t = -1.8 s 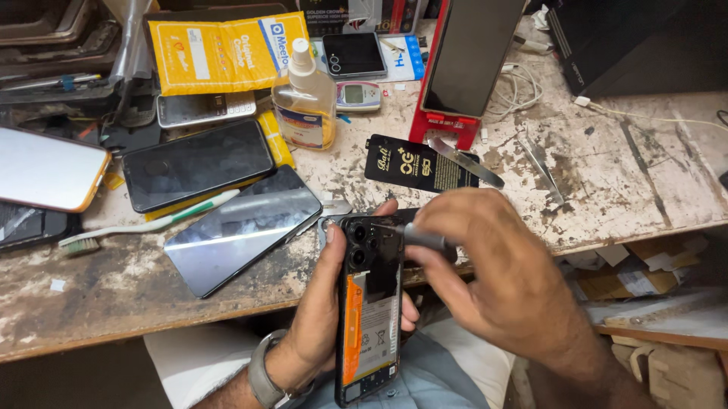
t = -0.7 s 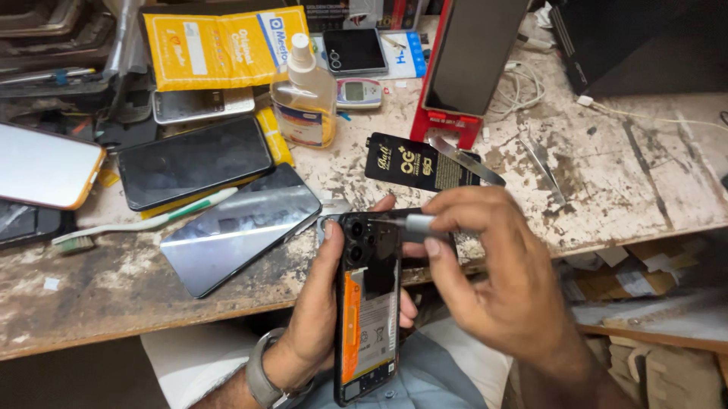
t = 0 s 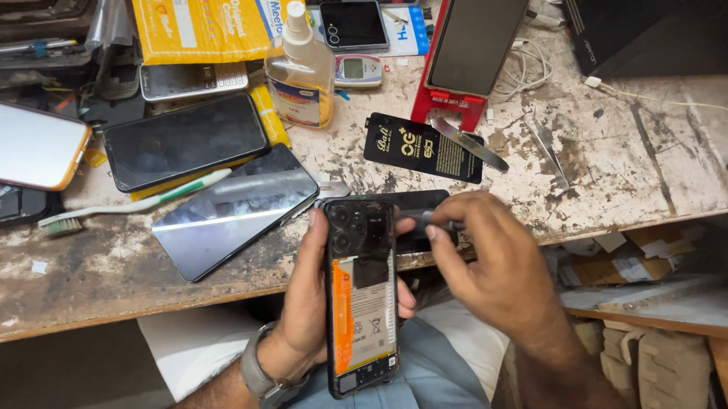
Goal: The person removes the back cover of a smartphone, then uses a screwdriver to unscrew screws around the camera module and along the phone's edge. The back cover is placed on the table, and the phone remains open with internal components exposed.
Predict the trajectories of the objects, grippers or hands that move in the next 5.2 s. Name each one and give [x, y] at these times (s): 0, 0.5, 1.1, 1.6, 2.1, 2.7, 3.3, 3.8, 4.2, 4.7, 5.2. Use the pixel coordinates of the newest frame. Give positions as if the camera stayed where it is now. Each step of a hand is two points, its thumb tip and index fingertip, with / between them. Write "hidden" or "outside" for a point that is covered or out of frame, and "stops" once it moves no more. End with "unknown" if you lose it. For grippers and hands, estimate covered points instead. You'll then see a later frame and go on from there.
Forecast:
silver precision screwdriver: [430, 219] [418, 232] [413, 230] [421, 225] [420, 219] [425, 213] [437, 216] [440, 227] [400, 221] [397, 221] [405, 219]
left hand: [308, 209]/[409, 222] [311, 210]/[410, 219] [318, 215]/[406, 230] [321, 212]/[408, 245] [320, 209]/[406, 238] [321, 207]/[407, 229] [305, 212]/[407, 224] [316, 211]/[413, 225] [318, 215]/[409, 250] [324, 218]/[410, 247] [326, 216]/[410, 248]
right hand: [435, 231]/[444, 218] [421, 250]/[435, 234] [416, 242]/[422, 223] [420, 241]/[436, 210] [422, 235]/[427, 195] [421, 220]/[434, 191] [438, 225]/[444, 206] [444, 236]/[462, 221] [405, 234]/[417, 217] [405, 241]/[414, 220] [401, 232]/[415, 209]

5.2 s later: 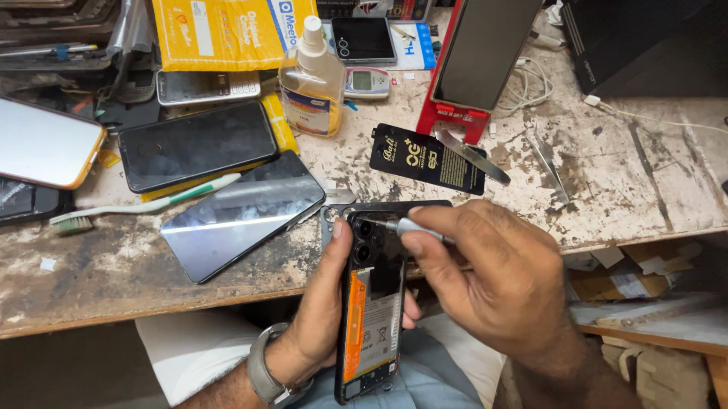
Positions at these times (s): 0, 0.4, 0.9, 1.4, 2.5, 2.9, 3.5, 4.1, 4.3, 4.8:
black smartphone with exposed battery: [372, 306] [373, 301] [372, 298] [373, 296] [367, 286] [385, 219] [315, 166] [325, 150] [326, 141] [329, 149]
silver precision screwdriver: [409, 227] [413, 226] [417, 219] [420, 216] [476, 241] [416, 282] [431, 238] [423, 226] stops
left hand: [329, 223]/[412, 257] [332, 219]/[414, 257] [327, 215]/[415, 250] [329, 215]/[413, 253] [310, 201]/[409, 205] [316, 199]/[418, 197] [253, 164]/[353, 148] [270, 151]/[366, 147] [269, 142]/[363, 136] [278, 147]/[367, 146]
right hand: [405, 240]/[420, 218] [409, 247]/[430, 211] [410, 241]/[430, 204] [409, 231]/[428, 200] [484, 256]/[501, 242] [412, 302]/[445, 297] [439, 243]/[449, 238] [428, 233]/[438, 223] [424, 226]/[435, 216] [428, 229]/[433, 216]

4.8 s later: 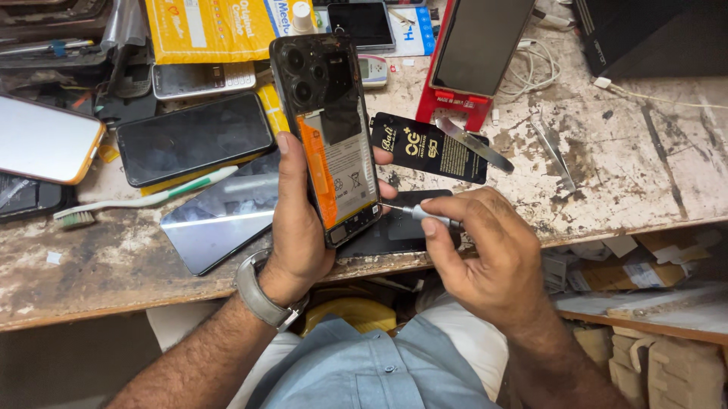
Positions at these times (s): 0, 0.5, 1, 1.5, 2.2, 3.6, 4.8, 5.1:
black smartphone with exposed battery: [328, 140] [326, 143] [330, 150] [330, 151] [333, 150] [341, 169] [331, 145] [329, 145]
silver precision screwdriver: [422, 214] [421, 216] [427, 221] [435, 219] [440, 223] [439, 253] [432, 235] [434, 234]
left hand: [275, 139]/[367, 136] [274, 145]/[366, 144] [279, 150]/[369, 150] [279, 151]/[369, 148] [281, 152]/[366, 149] [286, 162]/[381, 162] [274, 142]/[373, 142] [264, 137]/[371, 129]
right hand: [429, 220]/[434, 206] [423, 229]/[429, 210] [428, 233]/[445, 205] [440, 222]/[451, 195] [440, 232]/[458, 212] [440, 263]/[459, 251] [436, 246]/[446, 220] [434, 236]/[445, 218]

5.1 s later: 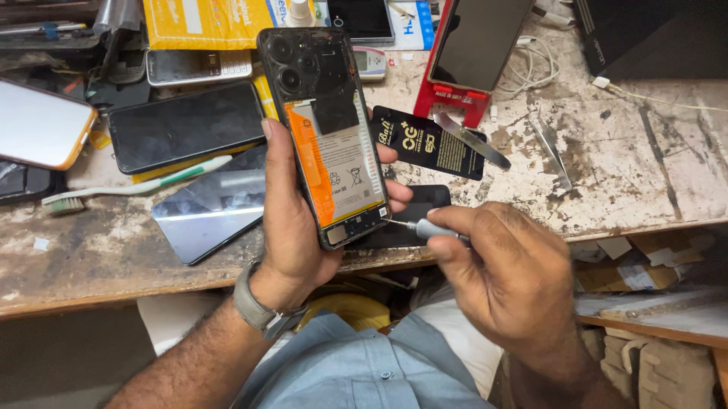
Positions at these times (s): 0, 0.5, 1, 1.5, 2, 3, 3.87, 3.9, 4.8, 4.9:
black smartphone with exposed battery: [325, 137] [325, 135] [324, 132] [319, 129] [323, 147] [331, 156] [329, 144] [330, 144] [321, 135] [324, 132]
silver precision screwdriver: [429, 229] [435, 219] [439, 214] [427, 214] [438, 215] [417, 251] [412, 239] [410, 238] [410, 228] [410, 223]
left hand: [259, 127]/[368, 123] [261, 128]/[369, 124] [260, 125]/[367, 119] [255, 122]/[364, 116] [272, 142]/[370, 144] [269, 142]/[369, 145] [275, 136]/[367, 138] [275, 135]/[367, 138] [267, 127]/[357, 128] [269, 126]/[360, 130]
right hand: [429, 231]/[441, 213] [421, 229]/[436, 195] [437, 221]/[452, 185] [430, 227]/[445, 215] [438, 229]/[450, 217] [417, 262]/[434, 250] [409, 252]/[423, 226] [411, 246]/[423, 222] [403, 248]/[423, 211] [413, 234]/[425, 204]

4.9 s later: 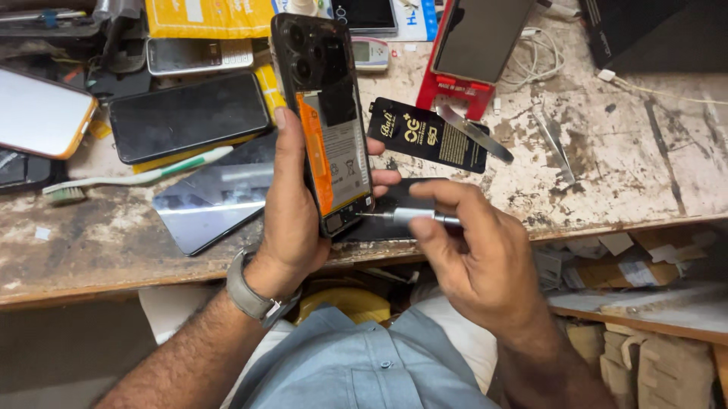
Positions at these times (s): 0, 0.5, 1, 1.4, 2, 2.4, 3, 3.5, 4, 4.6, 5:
black smartphone with exposed battery: [325, 124] [320, 124] [357, 160] [335, 151] [338, 149] [333, 146] [339, 140] [338, 136] [338, 136] [333, 142] [333, 141]
silver precision screwdriver: [412, 216] [427, 221] [437, 224] [416, 235] [406, 232] [410, 228] [411, 223] [414, 222] [421, 220] [420, 229] [413, 227]
left hand: [270, 116]/[362, 122] [265, 115]/[355, 121] [307, 143]/[385, 159] [271, 136]/[372, 141] [282, 137]/[373, 143] [274, 134]/[369, 138] [287, 130]/[370, 133] [285, 129]/[368, 126] [285, 125]/[371, 130] [279, 132]/[365, 137] [282, 131]/[367, 135]
right hand: [415, 227]/[427, 196] [433, 231]/[447, 212] [441, 234]/[452, 218] [423, 244]/[433, 230] [409, 240]/[419, 225] [416, 236]/[427, 222] [420, 238]/[423, 204] [419, 235]/[432, 208] [418, 223]/[429, 203] [426, 239]/[438, 225] [419, 238]/[434, 226]

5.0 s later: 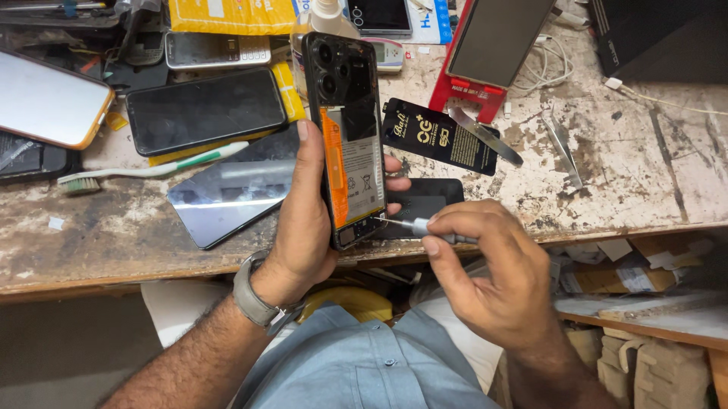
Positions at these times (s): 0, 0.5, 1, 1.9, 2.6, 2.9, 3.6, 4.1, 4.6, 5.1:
black smartphone with exposed battery: [346, 140] [346, 139] [347, 138] [374, 158] [358, 141] [359, 139] [357, 129] stops
silver precision screwdriver: [423, 227] [421, 227] [420, 227] [431, 221] [421, 243] [418, 242] [420, 229] stops
left hand: [297, 129]/[378, 135] [297, 127]/[377, 131] [297, 128]/[377, 129] [324, 142]/[396, 158] [305, 127]/[393, 134] [306, 128]/[392, 134] [308, 119]/[392, 129] [305, 117]/[390, 128] [301, 115]/[390, 124] [304, 113]/[389, 121]
right hand: [429, 238]/[445, 226] [429, 238]/[442, 224] [422, 236]/[437, 219] [433, 230]/[442, 214] [425, 251]/[439, 238] [418, 250]/[431, 237] [419, 236]/[428, 208] [427, 236]/[438, 207] [425, 242]/[434, 214] [422, 245]/[439, 219]

